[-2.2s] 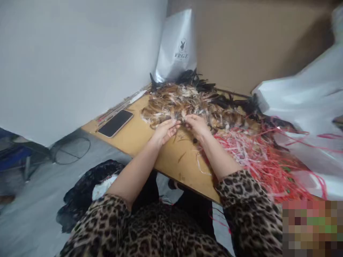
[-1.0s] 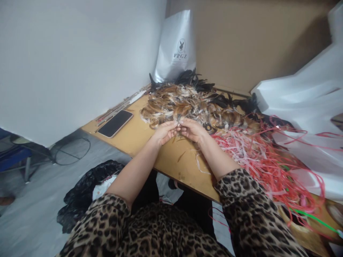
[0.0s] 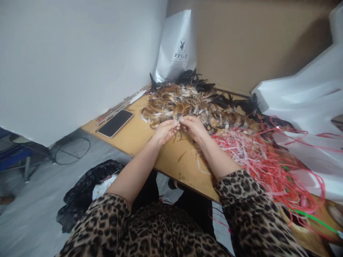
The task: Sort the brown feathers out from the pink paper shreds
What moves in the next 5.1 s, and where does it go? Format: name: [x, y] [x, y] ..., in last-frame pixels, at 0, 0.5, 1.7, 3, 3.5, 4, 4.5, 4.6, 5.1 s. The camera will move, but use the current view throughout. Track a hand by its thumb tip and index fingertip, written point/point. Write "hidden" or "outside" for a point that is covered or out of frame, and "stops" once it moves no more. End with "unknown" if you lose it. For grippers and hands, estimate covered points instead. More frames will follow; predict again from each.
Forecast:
right hand: [180, 120]/[181, 121] [180, 120]/[182, 121] [180, 121]/[182, 122] [183, 118]/[183, 117] [185, 114]/[186, 117] [180, 123]/[181, 124] [179, 120]/[182, 122] stops

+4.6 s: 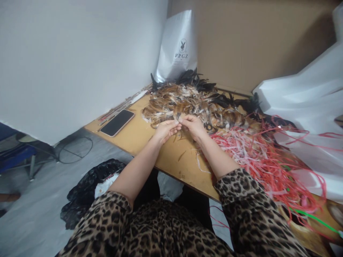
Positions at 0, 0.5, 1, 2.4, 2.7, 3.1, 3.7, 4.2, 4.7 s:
bunch of brown feathers: [178, 116] [179, 115] [172, 114] [177, 116] [178, 116] [179, 116] [180, 116] [170, 113] [169, 113]
left hand: [179, 123]/[179, 123] [181, 125]/[181, 125] [175, 119]/[175, 120] [179, 122]/[178, 122] [179, 123]/[179, 123] [181, 125]/[182, 126] [182, 125]/[182, 127] [172, 117]/[172, 119] [171, 117]/[171, 118]
right hand: [179, 120]/[182, 122] [180, 120]/[182, 122] [181, 130]/[183, 130] [179, 119]/[181, 122] [180, 120]/[182, 121] [179, 120]/[182, 123] [179, 121]/[182, 124] [184, 126]/[181, 124] [182, 124]/[182, 126]

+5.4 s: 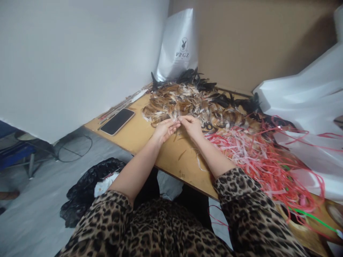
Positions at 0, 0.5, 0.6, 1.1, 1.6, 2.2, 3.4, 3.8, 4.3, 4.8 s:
left hand: [176, 120]/[178, 120] [178, 121]/[177, 122] [178, 122]/[177, 122] [179, 122]/[179, 123] [174, 118]/[173, 119] [171, 116]/[171, 117] [177, 122]/[178, 120] stops

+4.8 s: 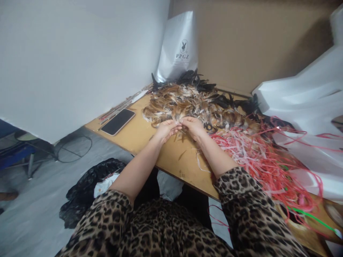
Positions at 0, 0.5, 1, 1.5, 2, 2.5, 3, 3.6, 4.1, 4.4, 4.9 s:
bunch of brown feathers: [178, 117] [178, 117] [179, 115] [179, 115] [175, 114] [172, 113] [179, 114] stops
right hand: [180, 121]/[181, 122] [180, 121]/[182, 123] [180, 120]/[183, 122] [180, 121]/[184, 123] [183, 120]/[183, 121] [184, 131]/[184, 133] [186, 116]/[187, 119] [184, 117]/[185, 119] stops

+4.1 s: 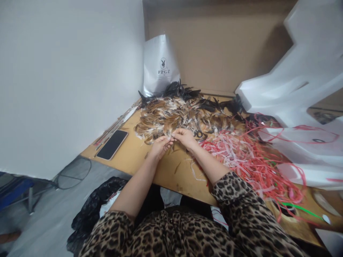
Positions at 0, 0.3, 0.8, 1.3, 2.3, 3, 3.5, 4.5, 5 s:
bunch of brown feathers: [169, 132] [168, 132] [169, 132] [163, 129] [168, 131] [167, 133] [169, 133] [161, 129] [161, 128]
left hand: [171, 139]/[171, 138] [170, 138]/[170, 138] [171, 139]/[172, 138] [166, 135]/[166, 135] [169, 138]/[170, 137] [169, 139]/[170, 138] [171, 139]/[172, 138] [163, 135]/[164, 134] [163, 134]/[163, 134]
right hand: [172, 135]/[173, 135] [171, 135]/[172, 135] [172, 135]/[172, 136] [177, 134]/[177, 134] [176, 130]/[178, 131] [172, 136]/[172, 135] [172, 134]/[174, 135] [173, 141]/[170, 139] [172, 138]/[172, 139]

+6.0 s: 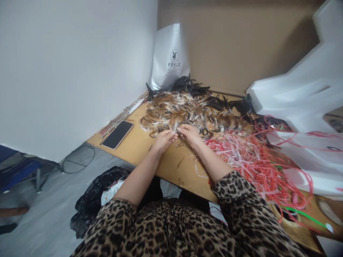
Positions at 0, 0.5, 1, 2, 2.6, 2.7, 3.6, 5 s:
bunch of brown feathers: [174, 126] [175, 126] [176, 125] [177, 125] [177, 125] [174, 125] [162, 124] [169, 127]
left hand: [175, 133]/[175, 133] [177, 133]/[177, 134] [178, 134]/[178, 135] [178, 134]/[179, 137] [180, 135]/[179, 137] [177, 133]/[177, 135] [165, 130]/[165, 129] [170, 135]/[171, 134]
right hand: [178, 128]/[180, 130] [177, 130]/[180, 131] [177, 131]/[180, 132] [177, 131]/[179, 133] [177, 131]/[179, 133] [179, 129]/[179, 131] [184, 136]/[183, 137] [178, 130]/[178, 130]

